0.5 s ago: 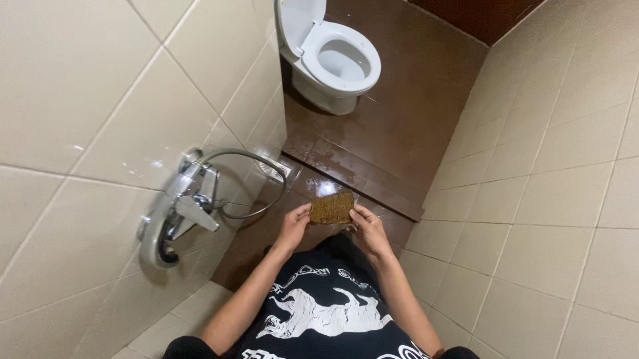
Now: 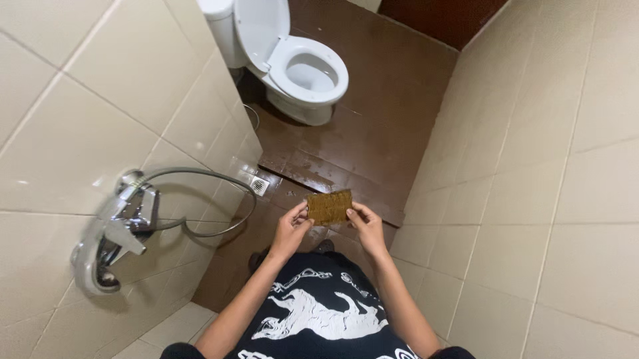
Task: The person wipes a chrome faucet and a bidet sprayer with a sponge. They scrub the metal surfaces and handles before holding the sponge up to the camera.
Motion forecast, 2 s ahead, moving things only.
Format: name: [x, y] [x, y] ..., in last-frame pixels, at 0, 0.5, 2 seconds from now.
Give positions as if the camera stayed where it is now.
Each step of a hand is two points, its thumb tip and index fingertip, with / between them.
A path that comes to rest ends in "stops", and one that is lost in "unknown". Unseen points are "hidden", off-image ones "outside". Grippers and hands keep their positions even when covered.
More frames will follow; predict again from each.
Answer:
golden brown scouring sponge: [329, 207] [356, 261] [341, 231]
left hand: [312, 221]/[308, 201] [340, 280]/[337, 253] [328, 247]/[323, 228]
right hand: [348, 211]/[348, 203] [377, 269]/[379, 262] [363, 232]/[360, 227]

